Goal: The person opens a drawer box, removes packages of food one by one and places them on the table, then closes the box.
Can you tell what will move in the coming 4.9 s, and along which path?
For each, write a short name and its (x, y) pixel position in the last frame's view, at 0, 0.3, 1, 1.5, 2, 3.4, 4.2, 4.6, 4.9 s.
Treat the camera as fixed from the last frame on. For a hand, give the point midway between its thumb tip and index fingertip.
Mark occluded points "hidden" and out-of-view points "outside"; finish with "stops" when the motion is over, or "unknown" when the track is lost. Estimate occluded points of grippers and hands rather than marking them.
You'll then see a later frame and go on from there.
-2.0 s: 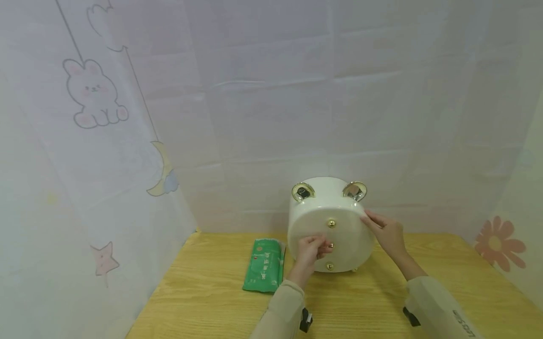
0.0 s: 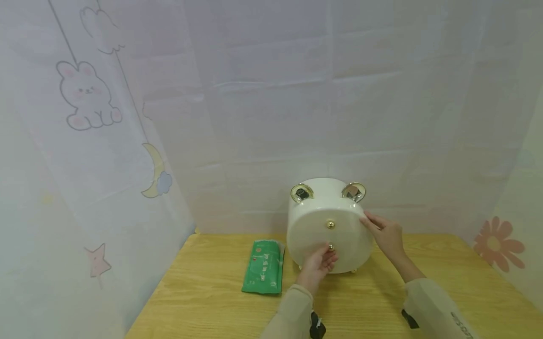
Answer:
white rectangular drawer with gold knob: (335, 245) (335, 245) (335, 247) (335, 247) (334, 248) (334, 254) (335, 256) (335, 259) (337, 261)
left hand: (337, 247) (338, 247) (338, 249) (339, 250) (339, 254) (341, 265) (342, 267) (343, 270) (344, 274)

